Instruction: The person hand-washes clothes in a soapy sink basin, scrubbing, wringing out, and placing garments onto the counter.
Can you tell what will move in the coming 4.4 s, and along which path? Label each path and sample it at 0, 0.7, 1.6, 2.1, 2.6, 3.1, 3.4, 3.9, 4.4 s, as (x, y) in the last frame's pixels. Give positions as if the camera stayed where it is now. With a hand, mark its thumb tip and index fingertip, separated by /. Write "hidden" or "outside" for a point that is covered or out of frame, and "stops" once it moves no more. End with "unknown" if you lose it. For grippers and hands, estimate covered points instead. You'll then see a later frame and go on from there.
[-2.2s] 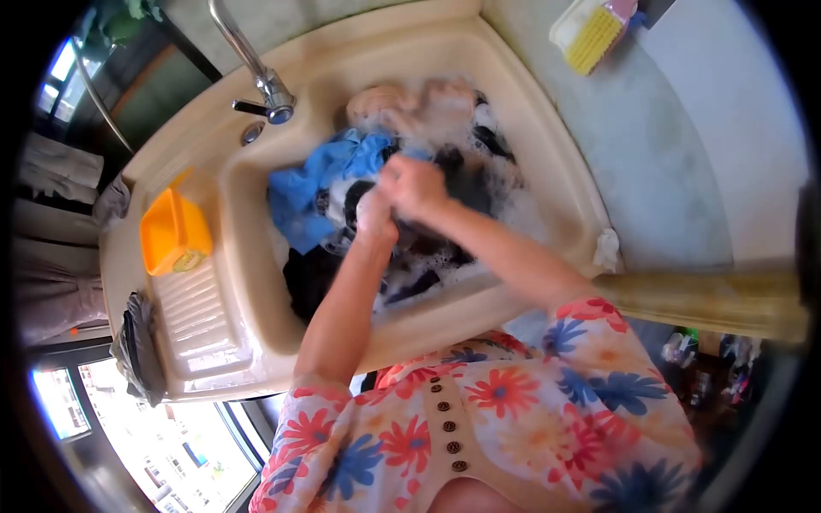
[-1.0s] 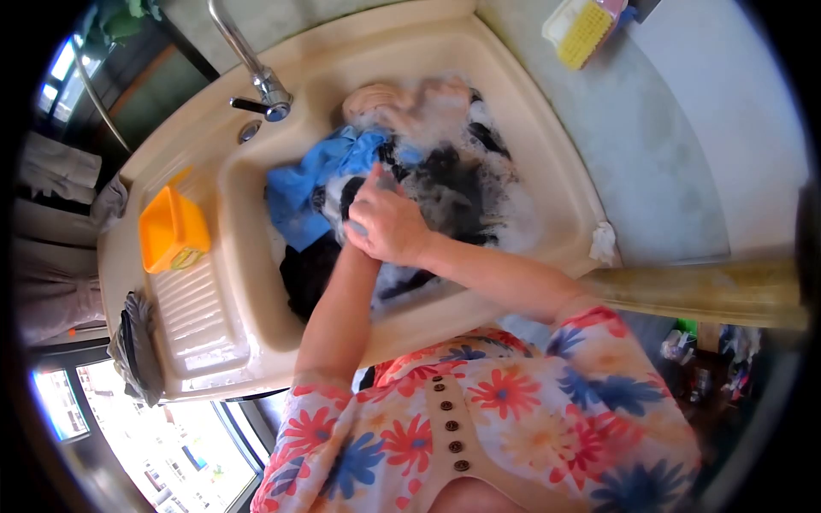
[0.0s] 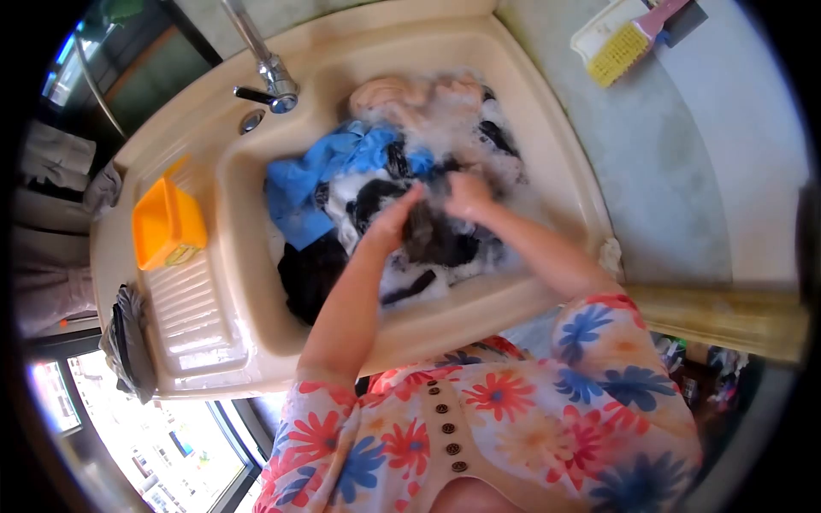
gray garment: (432, 224) (439, 205) (433, 211) (416, 201) (421, 227) (418, 216) (405, 206) (400, 203) (435, 209)
left hand: (419, 196)/(425, 202) (400, 183)/(407, 185) (400, 193)/(394, 175) (371, 181)/(376, 157) (380, 178)/(394, 175) (420, 201)/(416, 183) (386, 181)/(389, 164) (365, 166)/(378, 161) (393, 182)/(399, 177)
right hand: (442, 208)/(446, 193) (435, 150)/(446, 152) (445, 181)/(440, 165) (454, 188)/(436, 180) (383, 174)/(387, 174) (408, 170)/(420, 170) (416, 207)/(413, 202) (411, 165)/(397, 153) (368, 195)/(378, 190)

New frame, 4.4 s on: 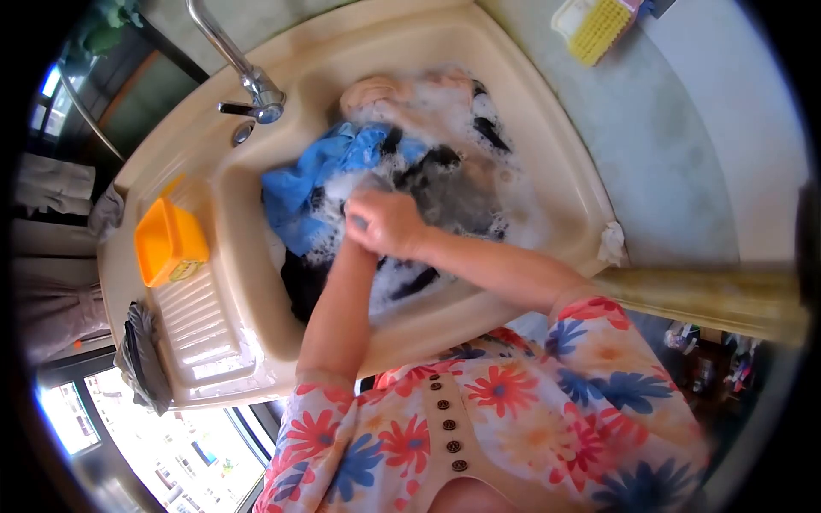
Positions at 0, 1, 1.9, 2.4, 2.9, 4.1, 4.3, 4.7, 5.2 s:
gray garment: (430, 205) (442, 217) (461, 220) (455, 225) (448, 191) (435, 217) (434, 200) (436, 201) (427, 204)
black garment with white logo: (488, 131) (488, 131) (426, 134) (449, 110) stops
left hand: (386, 181)/(393, 176) (417, 212)/(420, 206) (435, 236)/(439, 216) (442, 249)/(449, 225) (435, 234)/(435, 211) (403, 173)/(412, 171) (412, 165)/(424, 166) (402, 158)/(418, 167) (401, 171)/(409, 166)
right hand: (360, 197)/(370, 191) (464, 169)/(470, 148) (420, 123)/(431, 132) (396, 188)/(405, 187) (431, 127)/(436, 126) (396, 173)/(409, 173) (425, 163)/(433, 169) (460, 178)/(464, 175) (396, 161)/(407, 162)

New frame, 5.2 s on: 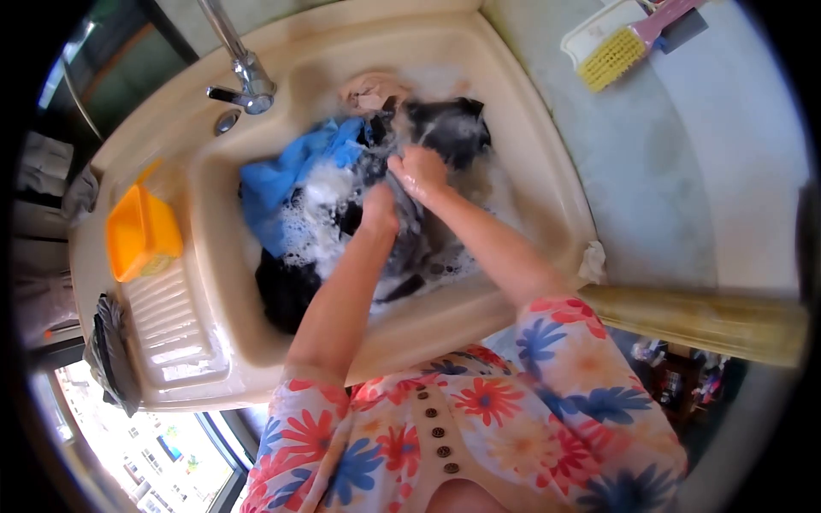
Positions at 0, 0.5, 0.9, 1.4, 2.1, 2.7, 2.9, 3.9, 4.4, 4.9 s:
gray garment: (410, 212) (431, 194) (419, 207) (429, 207) (427, 199) (429, 189) (430, 210) (423, 197) (407, 186) (420, 144)
left hand: (386, 176)/(395, 172) (405, 167)/(400, 166) (393, 170)/(405, 178) (412, 206)/(394, 175) (399, 180)/(389, 177) (398, 176)/(390, 167) (416, 219)/(400, 186) (386, 170)/(392, 178) (371, 163)/(370, 164) (375, 157)/(386, 172)
right hand: (383, 165)/(394, 167) (447, 176)/(441, 145) (422, 200)/(422, 179) (442, 192)/(446, 184) (448, 178)/(451, 162) (443, 167)/(450, 151) (451, 200)/(455, 189) (431, 198)/(433, 183) (432, 164)/(436, 155) (440, 117)/(426, 100)

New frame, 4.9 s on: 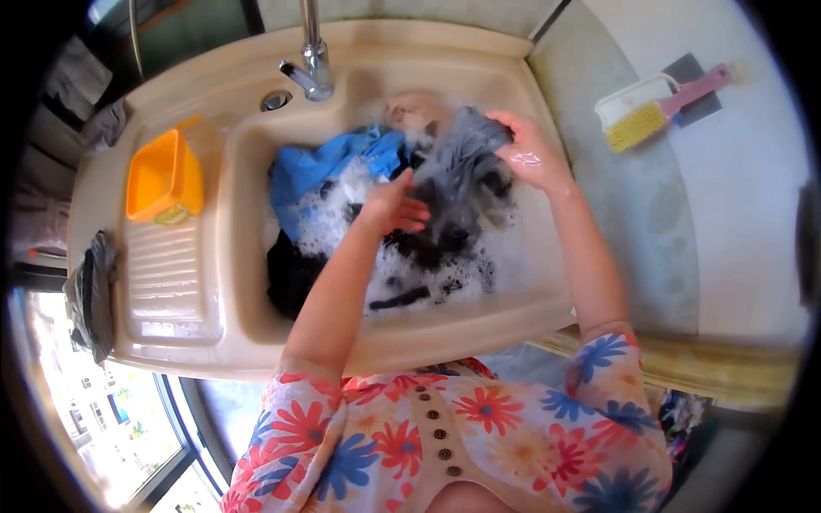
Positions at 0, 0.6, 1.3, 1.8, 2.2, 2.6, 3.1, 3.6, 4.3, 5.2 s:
gray garment: (462, 167) (448, 176) (444, 174) (424, 185) (439, 175) (434, 165) (423, 177) (111, 290) (95, 283) (95, 283)
small beige sock: hidden hidden hidden hidden hidden hidden hidden hidden (493, 227) (434, 214)
left hand: (412, 171)/(415, 187) (423, 169)/(441, 166) (447, 169)/(456, 173) (425, 174)/(417, 171) (416, 156)/(447, 154) (447, 200)/(426, 182) (416, 216)/(389, 186) (80, 237)/(73, 214) (66, 270)/(59, 258) (417, 205)/(420, 201)
right hand: (484, 148)/(475, 130) (474, 146)/(463, 125) (431, 132)/(422, 134) (411, 146)/(408, 135) (445, 125)/(429, 114) (404, 149)/(411, 145) (409, 154)/(413, 153) (402, 223)/(400, 226) (480, 201)/(481, 209) (478, 192)/(476, 193)

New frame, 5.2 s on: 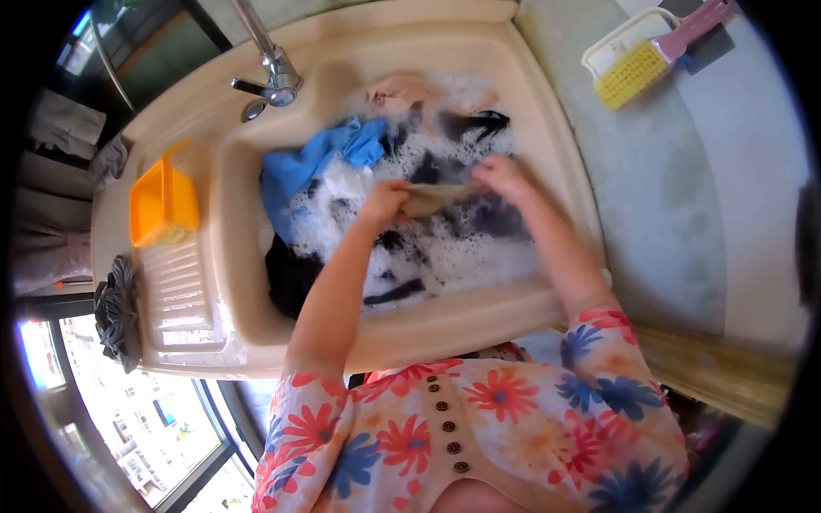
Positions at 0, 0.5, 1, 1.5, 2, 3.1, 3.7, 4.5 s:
peach shorts: (408, 94) (408, 94) (408, 94) (408, 94) (408, 94) (415, 103) (425, 155) (430, 222)
small beige sock: (436, 198) (431, 181) (426, 175) (415, 181) (389, 126) (357, 100) hidden hidden
black garment with white logo: (475, 124) (475, 124) (475, 124) (475, 124) (455, 128) (484, 142) stops
left hand: (407, 193)/(411, 188) (402, 179)/(405, 180) (393, 170)/(395, 168) (384, 171)/(380, 170) (378, 83)/(388, 78) (374, 211)/(377, 205) (379, 186)/(381, 165) (426, 210)/(416, 185)
right hand: (475, 171)/(473, 172) (468, 156)/(461, 155) (436, 152)/(431, 146) (413, 152)/(411, 159) (452, 116)/(454, 114) (424, 104)/(440, 82) (436, 134)/(442, 134) (456, 193)/(454, 185)

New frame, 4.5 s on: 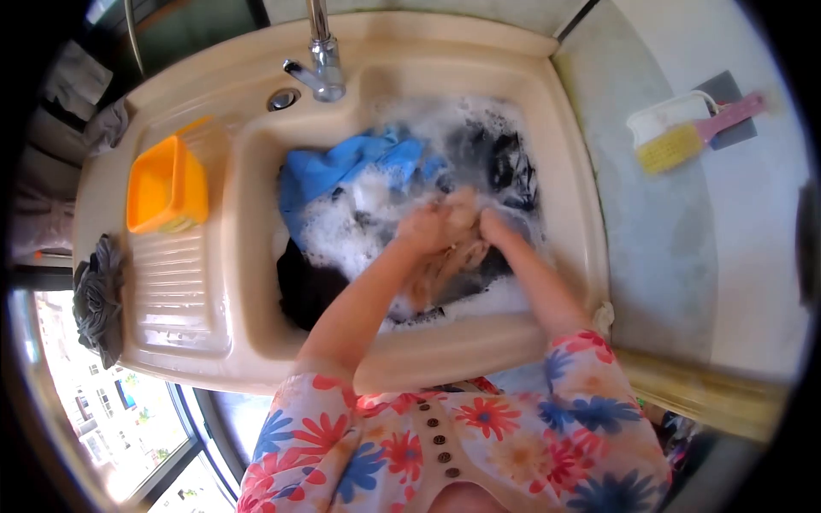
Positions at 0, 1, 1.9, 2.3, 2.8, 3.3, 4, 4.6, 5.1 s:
peach shorts: (449, 244) (459, 249) (453, 240) (474, 255) (445, 242) (458, 247) (395, 265) (407, 272) (409, 229)
left hand: (453, 232)/(443, 206) (422, 191)/(429, 194) (407, 194)/(407, 189) (432, 198)/(428, 175) (382, 215)/(384, 189) (359, 199)/(367, 188) (295, 265)/(308, 252) (357, 310)/(347, 286) (133, 153)/(136, 116)
right hand: (476, 217)/(474, 209) (422, 193)/(425, 206) (447, 182)/(452, 187) (464, 182)/(455, 181) (474, 231)/(481, 215) (517, 172)/(509, 168) (438, 262)/(440, 252) (435, 214)/(442, 201) (678, 38)/(653, 19)

